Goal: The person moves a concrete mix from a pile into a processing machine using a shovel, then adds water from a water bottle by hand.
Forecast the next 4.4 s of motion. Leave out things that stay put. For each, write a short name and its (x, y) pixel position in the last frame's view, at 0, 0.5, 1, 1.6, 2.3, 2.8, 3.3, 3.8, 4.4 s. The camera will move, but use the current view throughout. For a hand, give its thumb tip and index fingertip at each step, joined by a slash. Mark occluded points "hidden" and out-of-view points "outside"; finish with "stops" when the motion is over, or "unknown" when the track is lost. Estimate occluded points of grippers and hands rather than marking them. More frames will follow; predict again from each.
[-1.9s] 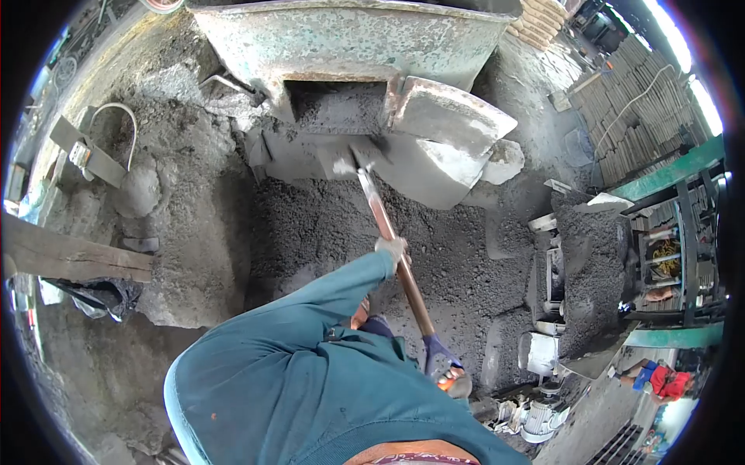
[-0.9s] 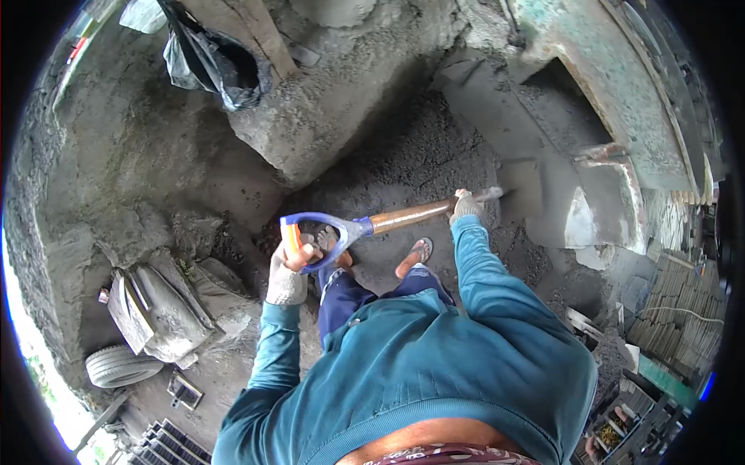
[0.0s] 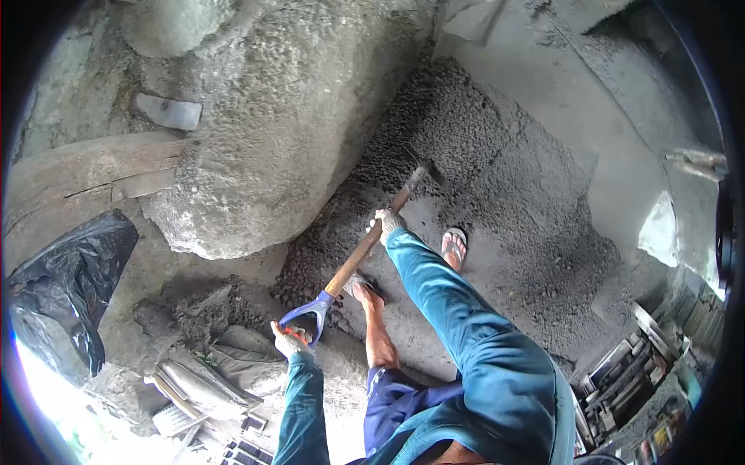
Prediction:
shovel with wooden shaft and blue handle: (367, 245) (465, 308) hidden (351, 311) (360, 247) (515, 333) hidden (605, 419) (356, 282)
left hand: (270, 322)/(287, 329) (293, 343)/(316, 357) unknown
right hand: (378, 209)/(378, 212) (473, 283)/(477, 282) unknown

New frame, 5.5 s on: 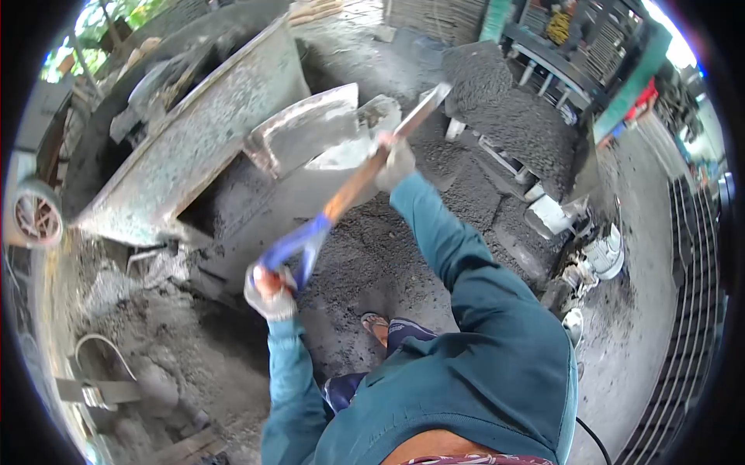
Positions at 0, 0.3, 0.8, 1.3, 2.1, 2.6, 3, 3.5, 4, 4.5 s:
shovel with wooden shaft and blue handle: (367, 174) (457, 172) (401, 233) (341, 317) (399, 407) (342, 364) (341, 398) (360, 369) (333, 440) outside
left hand: (254, 264)/(273, 269) (423, 270)/(406, 256) (361, 385)/(358, 382) (387, 426)/(389, 420) (404, 436)/(407, 431) (339, 363)/(341, 362) (352, 404)/(353, 402) (359, 370)/(360, 368) unknown
right hand: (386, 138)/(385, 140) (475, 133)/(472, 138) (380, 223)/(375, 220) (413, 323)/(404, 316) (348, 320)/(340, 318) (299, 310)/(297, 308) (294, 377)/(291, 376) (295, 309)/(292, 311) unknown

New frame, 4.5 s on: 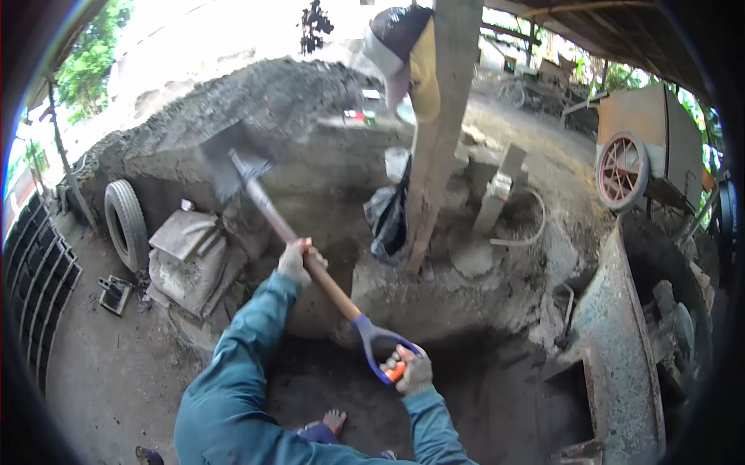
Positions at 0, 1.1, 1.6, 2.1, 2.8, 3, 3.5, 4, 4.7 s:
shovel with wooden shaft and blue handle: (309, 262) (357, 354) (365, 397) (305, 414) (311, 312) (331, 373) outside outside hidden
left hand: (310, 242)/(310, 246) (348, 352)/(348, 353) (367, 392)/(369, 393) (360, 421)/(361, 422) (304, 287)/(306, 291) (330, 354)/(331, 356) outside unknown
right hand: (400, 350)/(403, 352) (409, 343)/(409, 341) (453, 407)/(458, 400) (442, 419)/(442, 416) (415, 399)/(420, 395) (451, 457)/(459, 451) unknown

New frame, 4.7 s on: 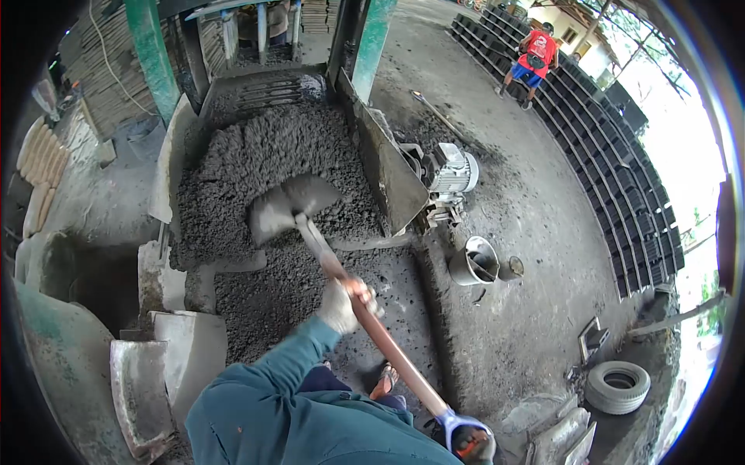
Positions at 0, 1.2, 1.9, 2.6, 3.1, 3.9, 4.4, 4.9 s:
shovel with wooden shaft and blue handle: (355, 305) (433, 395) (368, 274) (492, 366) (335, 234) (380, 391) (356, 437) (343, 456)
left hand: (361, 286)/(356, 293) (450, 377)/(444, 384) (340, 180)/(337, 192) (422, 390)/(481, 382) (256, 176)/(293, 174) (320, 392)/(334, 399) (305, 436)/(310, 435) (308, 427)/(312, 426)
right hand: (472, 424)/(471, 429) outside (444, 405)/(444, 395) unknown

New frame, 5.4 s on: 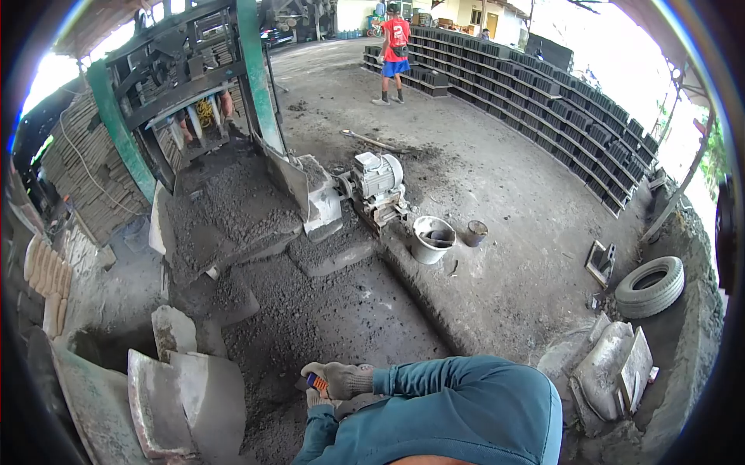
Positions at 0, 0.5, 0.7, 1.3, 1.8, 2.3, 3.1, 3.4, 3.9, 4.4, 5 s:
shovel with wooden shaft and blue handle: (314, 387) (319, 335) (320, 329) (325, 326) (325, 333) (319, 407) outside outside outside outside outside
left hand: (322, 380)/(326, 375) (315, 345)/(321, 342) (318, 340)/(323, 338) (318, 338)/(325, 335) (319, 344)/(325, 340) (308, 393)/(311, 391) outside outside outside outside outside/(501, 461)
right hand: (326, 391)/(306, 371) (327, 324)/(316, 303) (327, 316)/(318, 296) (332, 312)/(322, 292) (332, 322)/(323, 301) (342, 421)/(324, 423) outside outside outside outside outside

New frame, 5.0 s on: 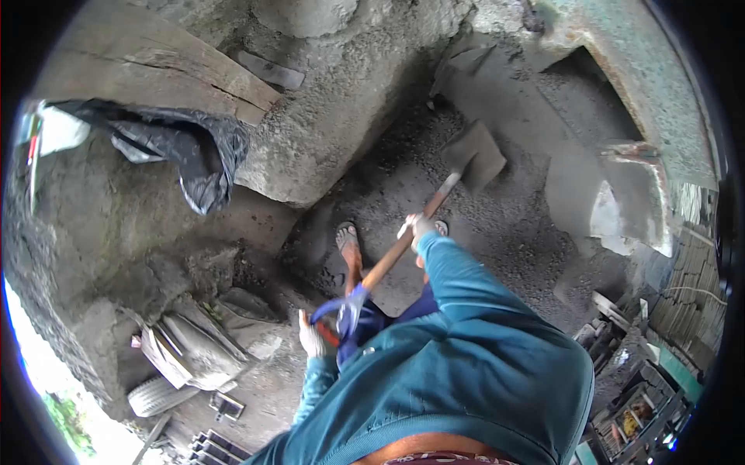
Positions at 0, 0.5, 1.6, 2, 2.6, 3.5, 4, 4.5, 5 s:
shovel with wooden shaft and blue handle: (405, 238) (362, 209) (573, 309) (568, 288) (385, 212) (548, 307) (475, 267) (406, 220) (436, 252)
left hand: (299, 316)/(317, 327) (295, 275)/(307, 277) (488, 252)/(486, 264) (454, 247)/(453, 262) (313, 277)/(322, 280) (466, 254)/(462, 266) (356, 249)/(354, 268) (325, 258)/(330, 263) (327, 269)/(331, 287)
right hand: (411, 215)/(410, 216) (364, 195)/(362, 197) (592, 305)/(588, 305) (587, 277)/(584, 276) (379, 206)/(378, 209) (566, 303)/(563, 302) (485, 257)/(478, 257) (400, 209)/(401, 211) (430, 242)/(432, 243)

